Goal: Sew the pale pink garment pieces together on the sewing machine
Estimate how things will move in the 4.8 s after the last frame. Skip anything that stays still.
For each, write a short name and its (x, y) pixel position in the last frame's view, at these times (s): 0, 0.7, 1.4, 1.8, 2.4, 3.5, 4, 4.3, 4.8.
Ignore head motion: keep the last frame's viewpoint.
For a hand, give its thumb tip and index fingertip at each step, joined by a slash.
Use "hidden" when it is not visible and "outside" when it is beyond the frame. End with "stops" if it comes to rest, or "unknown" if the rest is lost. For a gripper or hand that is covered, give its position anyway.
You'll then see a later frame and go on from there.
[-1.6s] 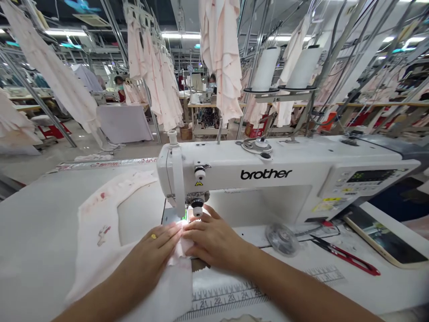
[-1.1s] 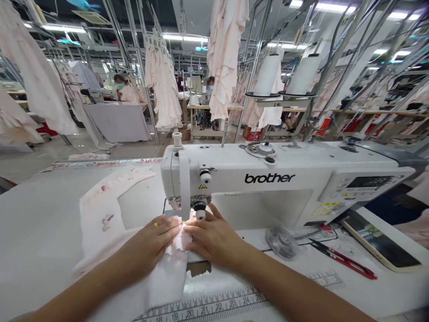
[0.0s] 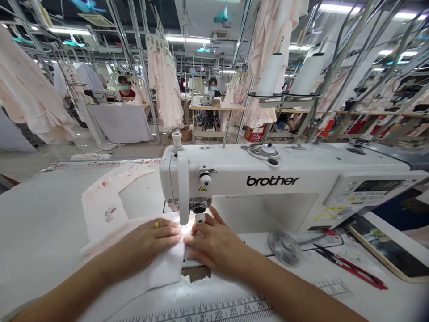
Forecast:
small pale pink yoke piece: (121, 231) (116, 228) (107, 263) (123, 300) (132, 285) (129, 295) (135, 301) outside hidden
left hand: (168, 242)/(184, 242) (168, 226)/(183, 224) (92, 246)/(90, 251) unknown
right hand: (187, 257)/(187, 247) (191, 243)/(189, 234) (177, 280)/(170, 261) outside/(163, 297) (182, 274)/(182, 256) (187, 265)/(177, 252) (190, 260)/(181, 250) outside/(138, 300) outside

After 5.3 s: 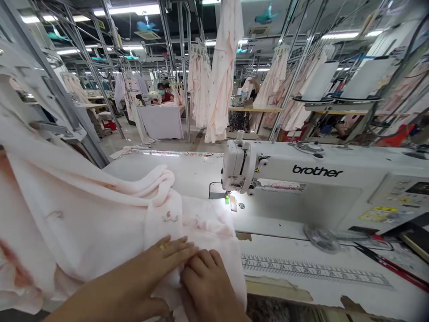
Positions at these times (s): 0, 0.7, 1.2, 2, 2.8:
large pale pink garment panel: (107, 224) (162, 232) (172, 225) (181, 208) (177, 207)
left hand: (163, 310)/(192, 252) (179, 159)/(174, 166) (208, 200)/(211, 200) (223, 204)/(218, 206) (222, 208)/(216, 212)
right hand: (180, 289)/(181, 282) (180, 288)/(174, 247) (247, 245)/(234, 220) (232, 229)/(236, 234) (231, 230)/(228, 221)

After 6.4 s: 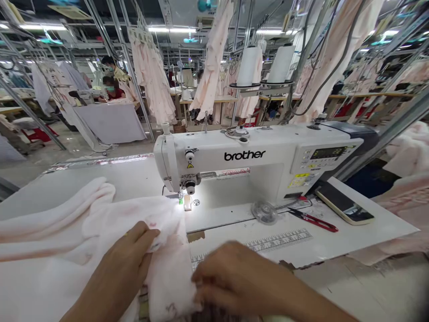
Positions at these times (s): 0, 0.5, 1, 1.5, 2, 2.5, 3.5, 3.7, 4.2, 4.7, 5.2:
small pale pink yoke piece: (171, 273) (177, 268) (177, 263) (172, 254) (174, 254) (170, 253) (173, 249) (174, 252) (175, 253) (174, 249) (177, 253)
large pale pink garment panel: (87, 250) (104, 238) (108, 234) (102, 225) (110, 228) (98, 227) (119, 218) (120, 215) (113, 219) (108, 221) (121, 215)
left hand: (147, 246)/(160, 235) (166, 240)/(179, 232) (165, 242)/(185, 236) (172, 214)/(184, 212) (164, 218)/(163, 224) (170, 202)/(162, 213) (171, 215)/(163, 227) (169, 227)/(174, 231) (172, 227)/(179, 230) (174, 208)/(175, 215) (175, 216)/(181, 217)
right hand: (200, 295)/(202, 291) (189, 245)/(188, 240) (186, 238)/(184, 228) (188, 220)/(187, 212) (184, 228)/(185, 224) (179, 224)/(187, 226) (192, 235)/(191, 237) (189, 234)/(193, 238) (188, 236)/(194, 238) (190, 224)/(195, 228) (189, 227)/(195, 230)

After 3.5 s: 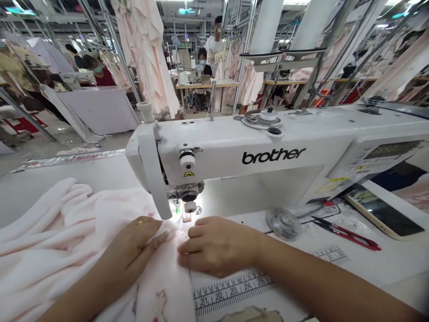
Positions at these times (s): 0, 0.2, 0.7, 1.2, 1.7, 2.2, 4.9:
small pale pink yoke piece: (166, 286) (168, 289) (168, 291) (168, 282) (173, 288) (172, 275) hidden
large pale pink garment panel: (84, 250) (87, 243) (76, 251) (69, 254) (90, 243) (83, 241) outside
left hand: (162, 236)/(153, 251) (161, 250)/(168, 255) (165, 252)/(175, 252) (168, 223)/(170, 231) (170, 232)/(178, 231) (161, 237)/(182, 230) unknown
right hand: (192, 261)/(191, 262) (188, 258)/(194, 261) (187, 264)/(195, 262) (189, 243)/(195, 249) (187, 249)/(196, 252) (188, 231)/(187, 226) outside

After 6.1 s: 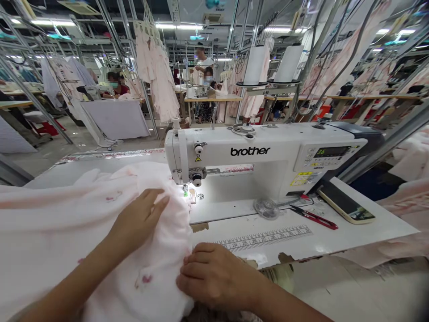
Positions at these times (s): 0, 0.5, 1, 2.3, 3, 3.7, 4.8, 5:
small pale pink yoke piece: hidden hidden hidden hidden hidden (188, 244) (183, 233) (182, 233)
large pale pink garment panel: (97, 237) (114, 221) (125, 210) (120, 207) (127, 203) stops
left hand: (166, 201)/(166, 203) (162, 207)/(167, 203) (176, 211)/(187, 202) (160, 202)/(179, 194) (165, 214)/(154, 225) (167, 200)/(183, 193) (176, 215)/(183, 211) (174, 197)/(167, 211)
right hand: (183, 281)/(186, 284) (200, 285)/(198, 284) (197, 262)/(205, 265) (192, 242)/(198, 245) (192, 227)/(193, 228) (189, 217)/(190, 222) (190, 203)/(190, 205) (192, 201)/(190, 205)

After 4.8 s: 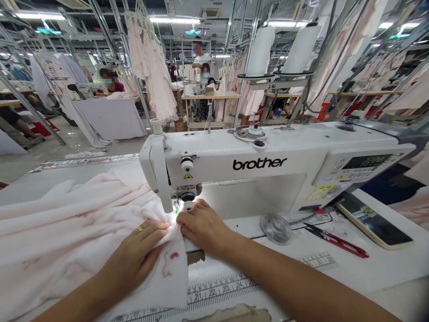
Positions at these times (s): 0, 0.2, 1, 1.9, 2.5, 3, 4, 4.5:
small pale pink yoke piece: (171, 268) (169, 270) (174, 272) (172, 273) (171, 258) (173, 259) (162, 256) (176, 238)
large pale pink garment panel: (90, 237) (88, 238) (96, 236) (95, 236) (82, 237) (89, 235) (77, 233) (86, 228)
left hand: (163, 244)/(171, 236) (159, 220)/(151, 238) (164, 231)/(173, 229) (164, 240)/(180, 234) (163, 222)/(172, 226) (168, 227)/(179, 225) (138, 247)/(160, 232) (160, 251)/(174, 243)
right hand: (182, 223)/(181, 226) (183, 222)/(181, 227) (191, 238)/(187, 242) (188, 240)/(180, 231) (187, 227)/(186, 223) (186, 231)/(187, 228) (186, 272)/(179, 261) (188, 298)/(180, 282)

